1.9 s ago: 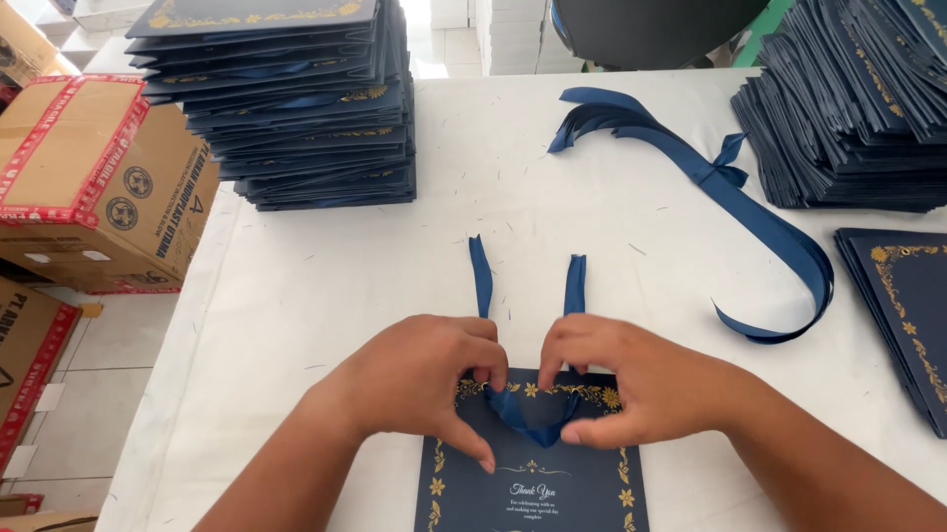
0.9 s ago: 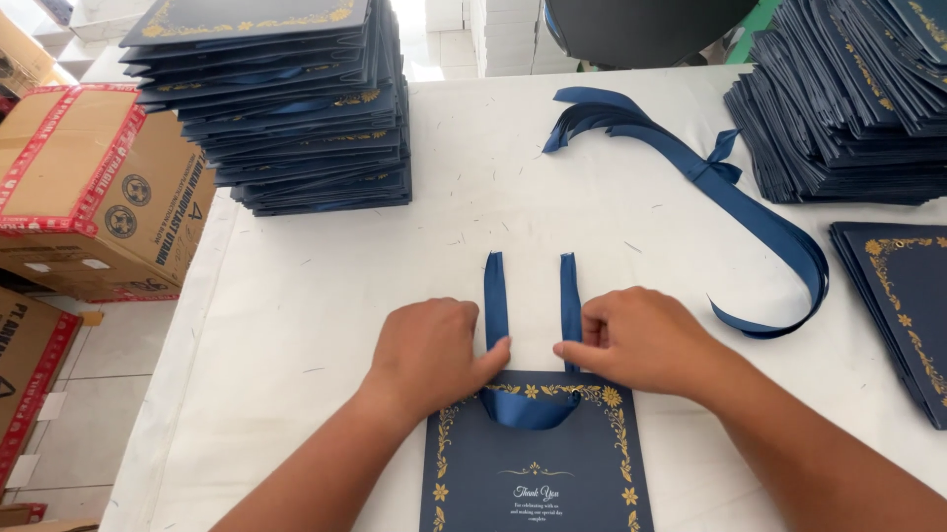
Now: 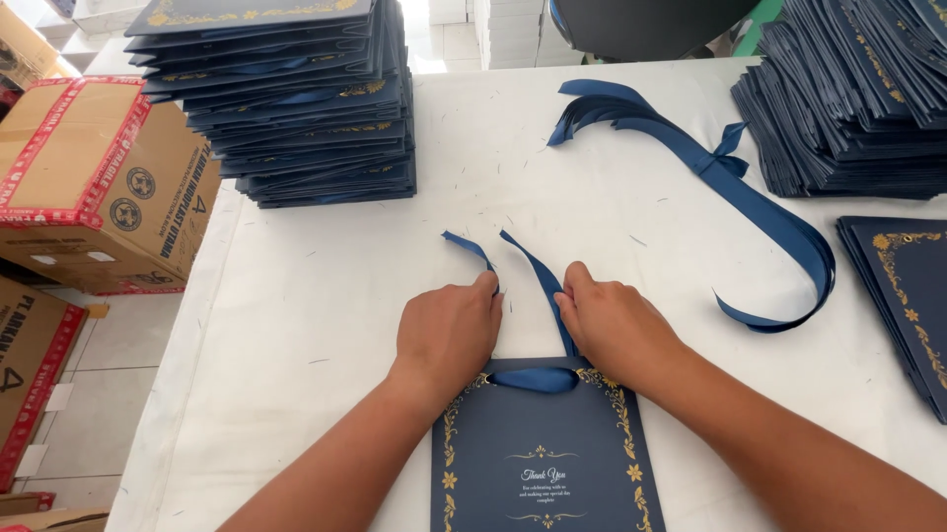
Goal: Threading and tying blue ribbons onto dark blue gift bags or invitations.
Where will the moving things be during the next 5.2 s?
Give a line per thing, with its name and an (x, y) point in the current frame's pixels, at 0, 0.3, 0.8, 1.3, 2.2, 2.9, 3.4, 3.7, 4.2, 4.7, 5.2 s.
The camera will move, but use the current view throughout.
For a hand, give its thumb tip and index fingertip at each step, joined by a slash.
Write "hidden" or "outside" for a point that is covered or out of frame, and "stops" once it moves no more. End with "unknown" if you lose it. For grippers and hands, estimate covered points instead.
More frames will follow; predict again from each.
navy gift bag with gold floral border: (545, 465) (544, 464) (549, 452) (552, 449) (544, 430) stops
blue satin ribbon handle: (533, 378) (536, 377) (535, 363) (534, 360) (523, 277) (536, 273) (509, 256) (505, 255) (514, 258) stops
left hand: (489, 299)/(478, 305) (513, 303)/(485, 313) (500, 297)/(492, 300) (508, 297)/(495, 295) (500, 199)/(509, 209) (451, 223)/(468, 176) (497, 210)/(497, 206) (499, 218)/(502, 217) (518, 218)/(511, 207) (513, 216)/(507, 207) (502, 225)/(509, 205)
right hand: (566, 295)/(575, 311) (556, 293)/(580, 302) (563, 293)/(576, 307) (566, 278)/(572, 292) (535, 220)/(527, 210) (535, 212)/(528, 208) (513, 227)/(511, 232) (514, 232)/(513, 238) (520, 224)/(524, 230) (524, 213)/(516, 217) (515, 218)/(504, 228)

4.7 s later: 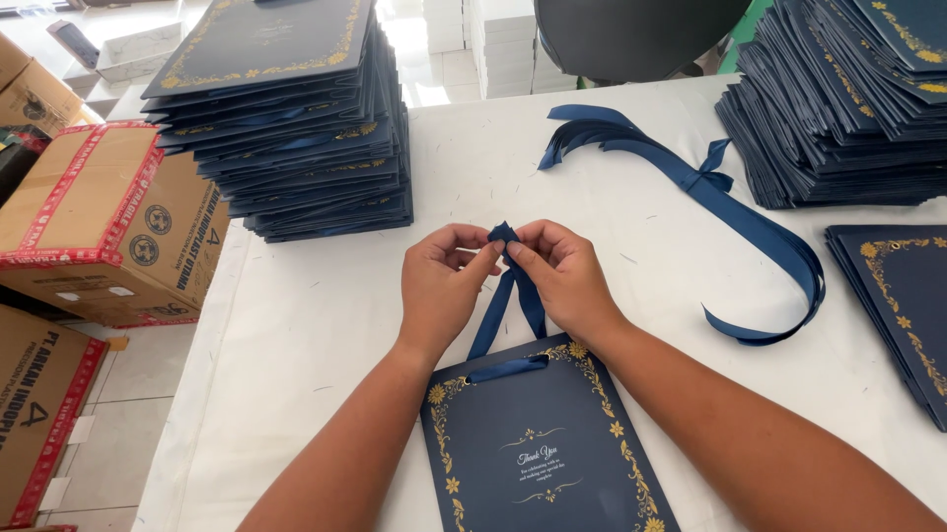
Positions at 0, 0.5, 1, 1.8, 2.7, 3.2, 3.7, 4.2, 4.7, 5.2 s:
navy gift bag with gold floral border: (537, 449) (536, 448) (537, 447) (536, 448) (522, 392) (536, 385) (537, 387) (533, 397) (516, 399) (520, 391)
blue satin ribbon handle: (511, 284) (508, 288) (507, 291) (510, 290) (497, 263) (501, 272) (502, 292) (505, 283) stops
left hand: (502, 245)/(496, 236) (491, 254)/(497, 234) (500, 254)/(504, 249) (493, 238)/(497, 226) (446, 223)/(456, 222) (475, 242)/(476, 236) (493, 272)/(481, 209) (496, 269)/(503, 215) (499, 262)/(499, 225) (499, 259)/(489, 224)
right hand: (512, 241)/(505, 245) (503, 247)/(494, 257) (495, 258)/(495, 268) (499, 256)/(491, 262) (504, 280)/(506, 236) (512, 270)/(510, 244) (495, 276)/(494, 274) (510, 280)/(504, 281) (516, 296)/(500, 297) (514, 276)/(506, 284)

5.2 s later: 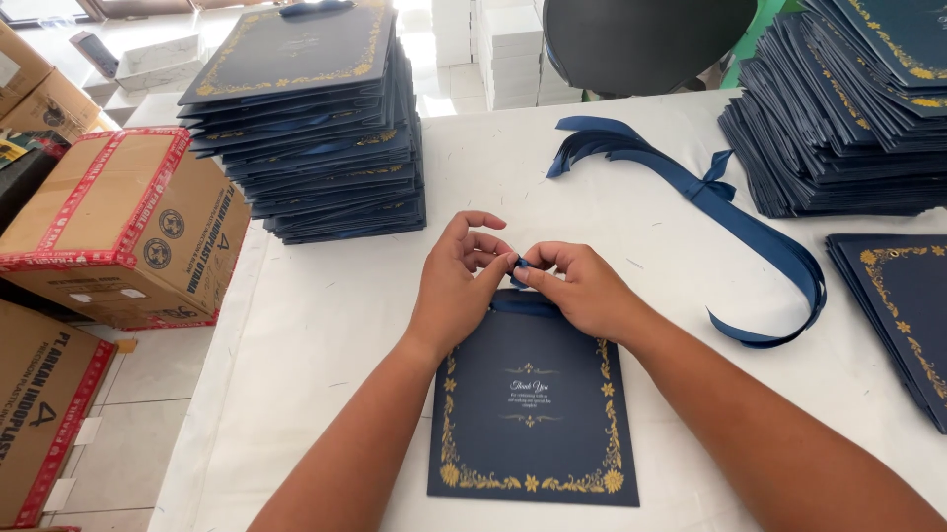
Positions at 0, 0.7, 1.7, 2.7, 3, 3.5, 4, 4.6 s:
navy gift bag with gold floral border: (530, 390) (533, 385) (551, 384) (544, 390) (545, 392) (545, 396) (546, 396) (556, 400)
left hand: (511, 262)/(502, 228) (508, 261)/(500, 230) (501, 251)/(492, 224) (515, 262)/(519, 258) (514, 255)/(517, 254) (503, 252)/(509, 253) (503, 254)/(507, 256) (500, 233)/(512, 242)
right hand: (524, 279)/(516, 287) (522, 279)/(518, 286) (528, 267)/(529, 266) (523, 266)/(530, 262) (523, 266)/(525, 252) (520, 265)/(516, 266) (526, 275)/(513, 276) (527, 271)/(524, 290)

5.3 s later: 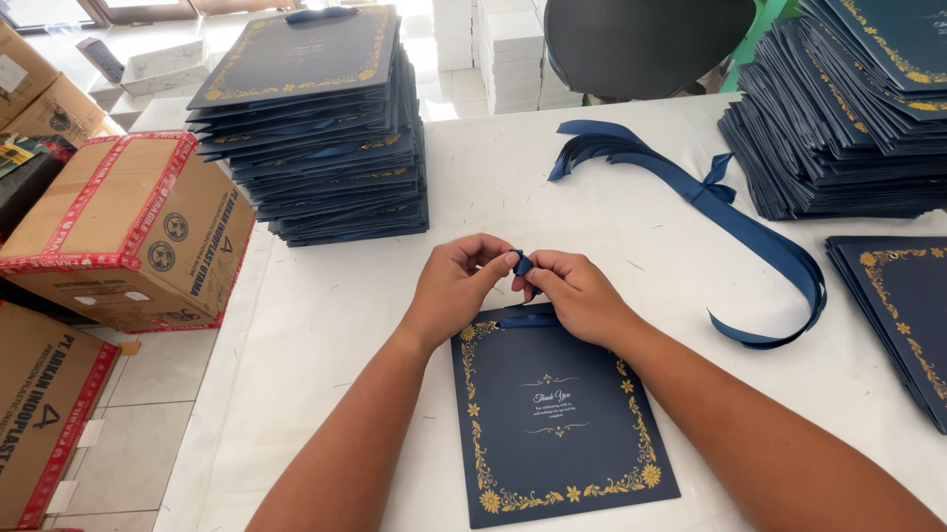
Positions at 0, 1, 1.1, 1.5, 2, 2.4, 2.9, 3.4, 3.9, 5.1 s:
left hand: (516, 258)/(520, 255) (502, 237)/(507, 225) (518, 246)/(518, 216) (547, 275)/(549, 277) (547, 278)/(542, 262) (520, 262)/(536, 269) (512, 262)/(534, 276) (528, 261)/(534, 249) (529, 272)/(530, 267) (524, 262)/(530, 263)
right hand: (534, 271)/(517, 294) (530, 266)/(519, 294) (530, 261)/(521, 278) (535, 257)/(528, 274) (530, 258)/(529, 274) (533, 262)/(532, 235) (534, 254)/(531, 257) (537, 253)/(530, 256) (543, 251)/(541, 259) (542, 251)/(544, 261)

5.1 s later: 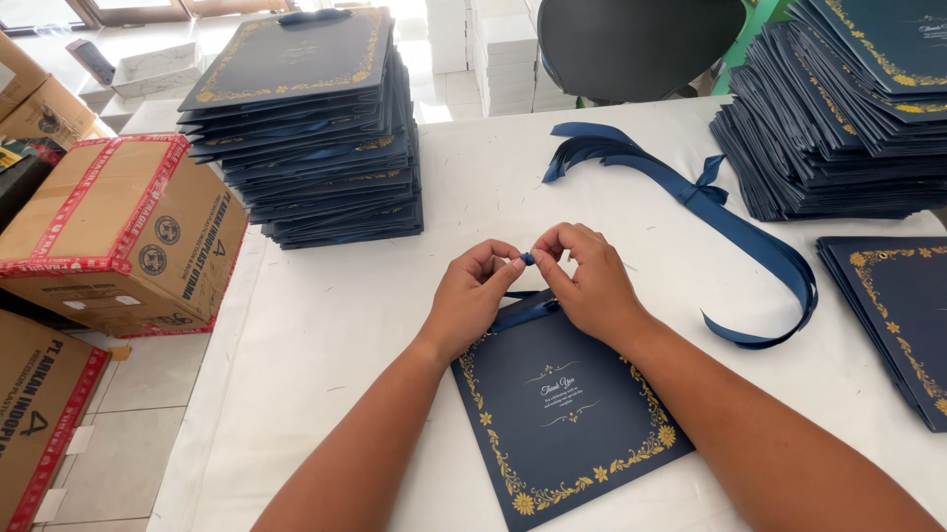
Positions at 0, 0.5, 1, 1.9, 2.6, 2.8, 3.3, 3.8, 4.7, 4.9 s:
blue satin ribbon handle: (525, 269) (524, 270) (532, 283) (527, 270) (533, 290) (533, 288) (532, 276) (529, 270) (520, 267) (517, 282)
left hand: (519, 263)/(525, 263) (522, 268)/(527, 265) (527, 273)/(531, 269) (525, 267)/(531, 269) (531, 268)/(536, 274) (527, 270)/(535, 270) (526, 270)/(536, 270) (523, 267)/(530, 272) (540, 279)/(514, 220) (536, 267)/(533, 253)
right hand: (536, 252)/(538, 262) (537, 253)/(538, 233) (533, 265)/(536, 259) (544, 242)/(543, 251) (530, 270)/(528, 261) (537, 266)/(536, 258) (542, 257)/(540, 244) (555, 243)/(552, 249) (551, 249)/(549, 255) (538, 258)/(540, 267)

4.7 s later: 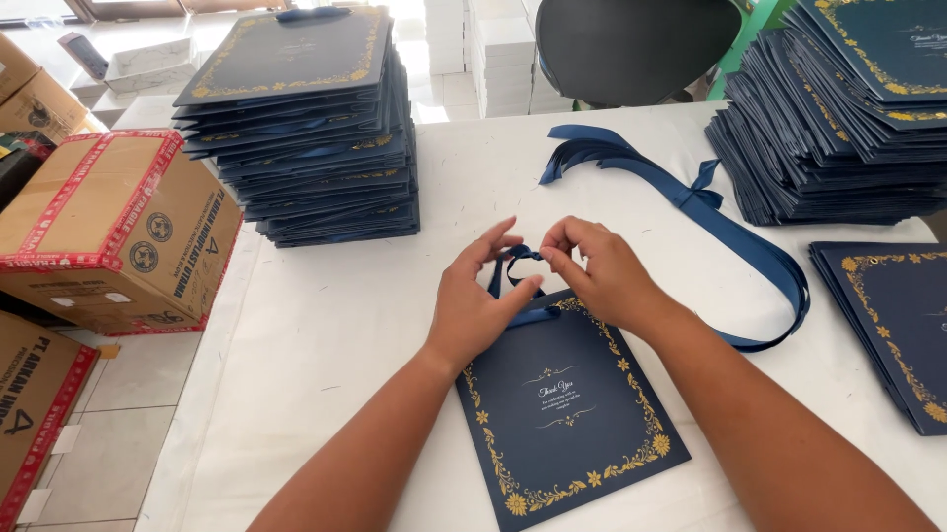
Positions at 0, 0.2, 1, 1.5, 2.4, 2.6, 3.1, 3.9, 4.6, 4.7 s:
navy gift bag with gold floral border: (559, 393) (557, 393) (557, 395) (557, 394) (559, 391) (592, 405) outside outside (653, 413) (660, 394)
blue satin ribbon handle: (516, 267) (514, 283) (524, 276) (531, 284) (545, 263) (612, 259) outside outside (703, 468) hidden
left hand: (537, 280)/(511, 221) (533, 268)/(530, 254) (531, 271)/(534, 279) (530, 272)/(534, 278) (531, 274)/(516, 280) (539, 334)/(523, 317) outside outside (556, 438)/(563, 405) (489, 373)/(469, 294)
right hand: (548, 250)/(546, 257) (535, 259)/(537, 268) (544, 246)/(547, 254) (528, 273)/(529, 264) (555, 233)/(560, 227) (663, 198)/(676, 189) outside/(708, 512) outside (764, 526)/(721, 462) outside/(752, 420)

